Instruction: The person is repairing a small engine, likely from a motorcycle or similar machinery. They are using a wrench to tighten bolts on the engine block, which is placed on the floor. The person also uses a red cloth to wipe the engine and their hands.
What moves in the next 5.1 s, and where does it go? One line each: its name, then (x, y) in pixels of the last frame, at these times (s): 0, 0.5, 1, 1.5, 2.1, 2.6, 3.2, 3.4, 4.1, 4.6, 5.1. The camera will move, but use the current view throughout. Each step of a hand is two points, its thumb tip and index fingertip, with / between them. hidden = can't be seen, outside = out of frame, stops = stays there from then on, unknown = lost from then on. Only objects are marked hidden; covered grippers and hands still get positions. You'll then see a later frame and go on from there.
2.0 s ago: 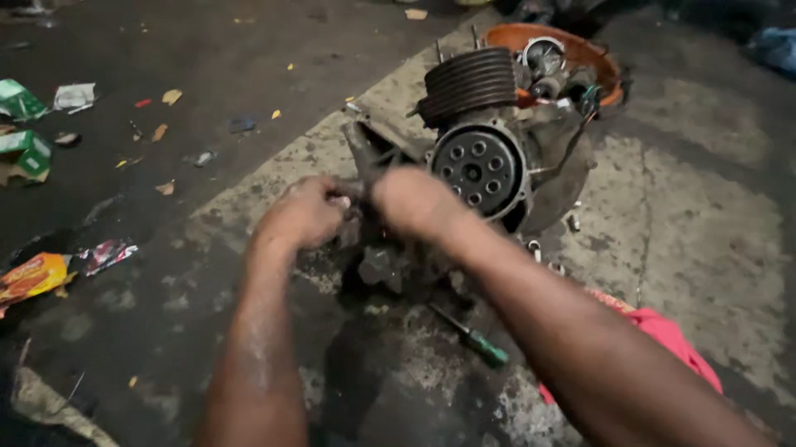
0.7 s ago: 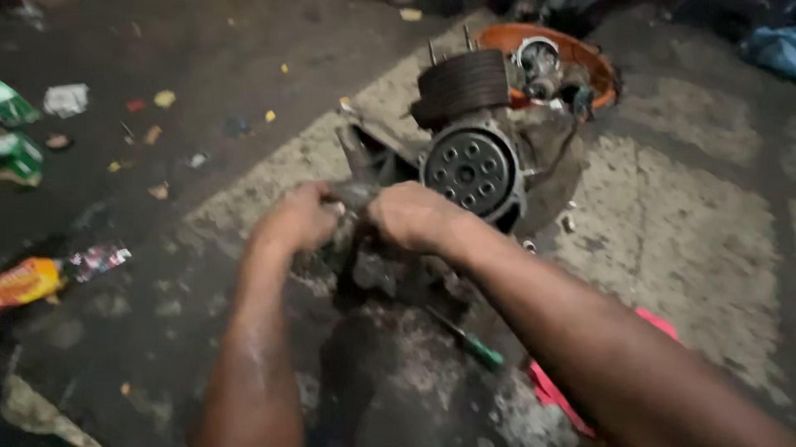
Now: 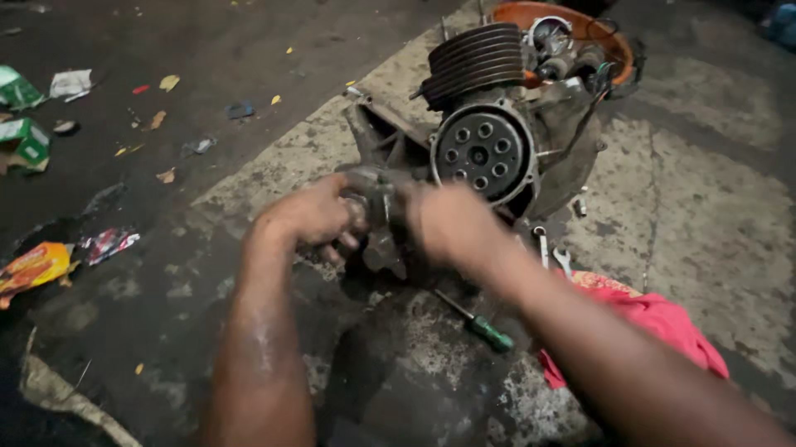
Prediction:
flat metal scraping tool: (398, 214) (443, 259) (456, 209) (452, 208) (429, 269) (445, 313) (430, 294) (430, 290) (427, 307) (428, 297) (432, 277)
left hand: (350, 215)/(366, 195) (366, 226)/(370, 210) (388, 230)/(373, 215) (384, 232)/(371, 217) (382, 232)/(371, 215) (401, 240)/(382, 217) (424, 286)/(437, 212) (428, 283)/(440, 212) (424, 292)/(439, 214) (421, 291)/(437, 213) (427, 279)/(437, 212)
right hand: (414, 222)/(408, 207) (428, 281)/(433, 268) (446, 248)/(436, 236) (432, 231)/(428, 222) (420, 291)/(406, 257) (453, 316)/(450, 320) (435, 289)/(431, 293) (436, 283)/(431, 294) (433, 300)/(430, 305) (440, 288)/(429, 302) (435, 279)/(424, 281)

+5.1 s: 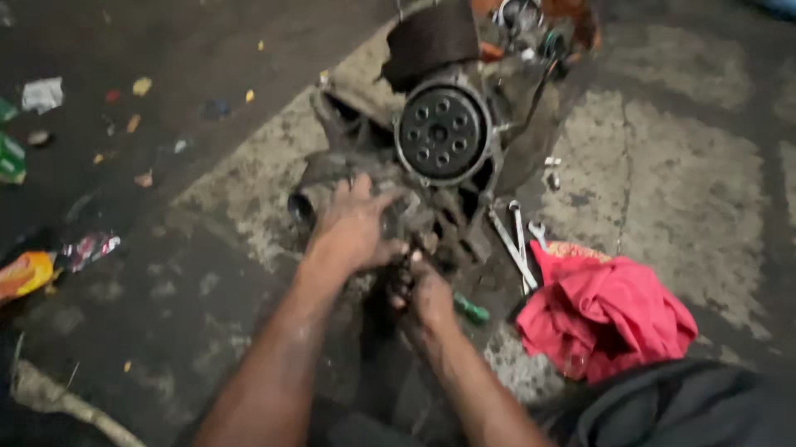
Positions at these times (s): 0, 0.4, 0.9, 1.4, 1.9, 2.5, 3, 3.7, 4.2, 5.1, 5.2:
small greasy engine block: (420, 142) (416, 152) (418, 147) (415, 150) (417, 147) (415, 149) (413, 152) (416, 150) (413, 146) (413, 157) (414, 149)
flat metal scraping tool: (408, 261) (415, 269) (418, 263) (400, 263) (399, 241) (447, 248) (437, 260) (429, 249) (432, 246) (436, 267) (440, 247)
right hand: (411, 262)/(400, 265) (420, 265)/(409, 278) (420, 266)/(410, 283) (406, 262)/(399, 278) (417, 236)/(402, 252) (453, 267)/(461, 253) (432, 262)/(443, 240) (428, 265)/(438, 245) (429, 257)/(436, 237) (433, 283)/(442, 254) (431, 276)/(447, 245)

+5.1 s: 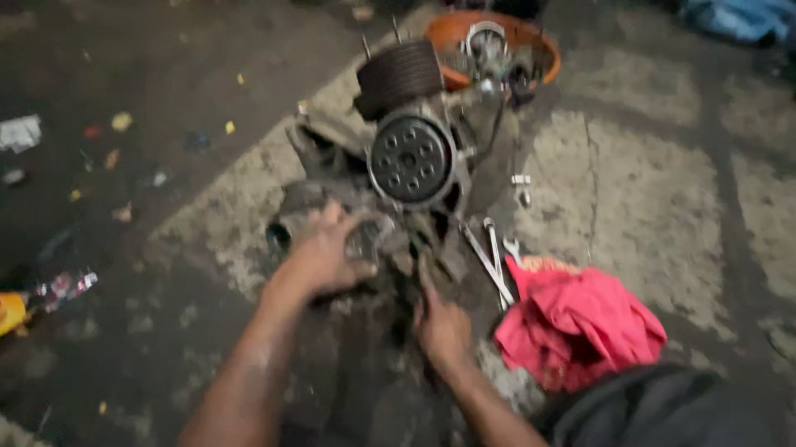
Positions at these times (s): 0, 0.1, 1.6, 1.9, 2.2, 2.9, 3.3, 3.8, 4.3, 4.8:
small greasy engine block: (391, 169) (391, 162) (392, 165) (388, 165) (388, 161) (393, 157) (396, 160) (400, 161) (400, 152) (400, 153)
flat metal scraping tool: (419, 276) (422, 255) (431, 255) (422, 255) (419, 246) (424, 258) (422, 258) (411, 252) (439, 238) (423, 231)
left hand: (372, 269)/(378, 212) (371, 271)/(376, 212) (372, 266)/(371, 207) (370, 270)/(375, 210) (371, 271)/(370, 208) (379, 243)/(371, 199) (373, 248)/(369, 206) (373, 236)/(370, 205) stops
right hand: (417, 291)/(425, 262) (414, 285)/(428, 253) (425, 268)/(433, 234) (416, 275)/(427, 246) (415, 272)/(426, 242) (417, 270)/(435, 233) (415, 275)/(429, 240) (412, 266)/(428, 231) (439, 258)/(431, 234) (438, 249)/(417, 223)

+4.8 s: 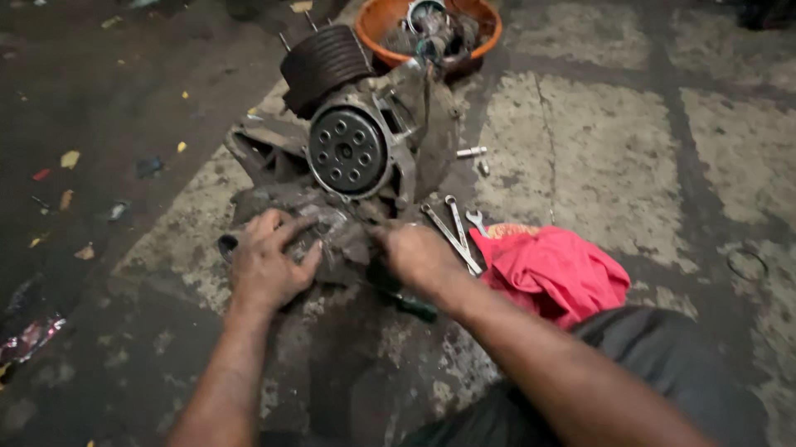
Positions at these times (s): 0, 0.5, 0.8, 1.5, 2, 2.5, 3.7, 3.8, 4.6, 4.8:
flat metal scraping tool: (377, 233) (360, 223) (349, 227) (360, 191) (334, 200) (336, 227) (348, 265) (342, 271) (316, 261) (308, 258)
left hand: (319, 247)/(313, 221) (314, 246)/(312, 221) (309, 246)/(311, 219) (281, 234)/(288, 208) (277, 225)/(294, 214) stops
right hand: (394, 250)/(370, 226) (373, 236)/(359, 216) (371, 246)/(358, 225) (363, 206)/(353, 193) (344, 215)/(338, 194) (337, 245)/(335, 238) (343, 265)/(349, 247) (341, 269)/(348, 254) (321, 266)/(321, 266) (312, 266)/(316, 264)

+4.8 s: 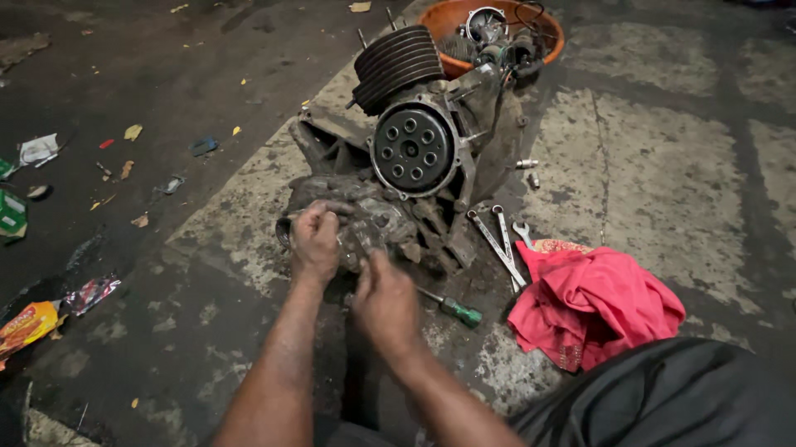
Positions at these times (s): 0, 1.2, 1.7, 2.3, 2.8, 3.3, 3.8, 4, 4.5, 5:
flat metal scraping tool: (367, 248) (350, 236) (353, 252) (346, 260) (353, 249) (336, 248) (379, 376) (377, 371) (379, 358) (394, 302)
left hand: (332, 214)/(351, 211) (313, 200)/(336, 216) (336, 224)/(334, 229) (325, 206)/(329, 230) (317, 208)/(323, 230) (333, 228)/(338, 222) (331, 202)/(335, 194) (356, 209)/(350, 193) (354, 214)/(341, 197) (347, 200)/(337, 188)
right hand: (371, 256)/(373, 254) (360, 262)/(351, 233) (356, 288)/(354, 234) (349, 296)/(353, 250) (348, 289)/(351, 246) (337, 274)/(336, 266) (384, 394)/(375, 376) (374, 388)/(369, 369) (374, 370)/(369, 350) (379, 312)/(381, 290)

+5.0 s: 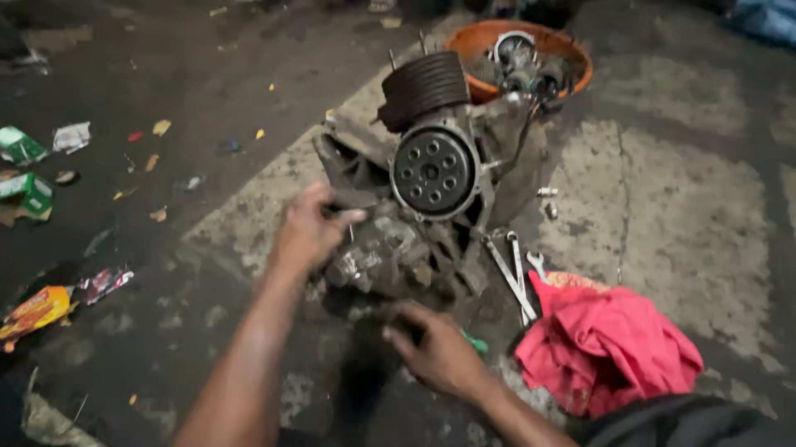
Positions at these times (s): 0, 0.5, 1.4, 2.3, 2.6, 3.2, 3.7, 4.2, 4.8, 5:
flat metal scraping tool: (400, 325) (426, 217) (422, 228) (445, 243) (440, 229) (434, 233) (422, 241) (427, 239) (421, 238) (417, 247)
left hand: (361, 217)/(352, 203) (342, 219)/(336, 210) (349, 225)/(353, 221) stops
right hand: (385, 335)/(388, 312) (428, 223)/(432, 211) (437, 243)/(426, 230) (449, 264)/(435, 238) (440, 246)/(436, 234) (443, 247)/(442, 237) (428, 256)/(425, 246) (425, 246)/(424, 239) (428, 256)/(417, 237) (416, 271)/(404, 249)

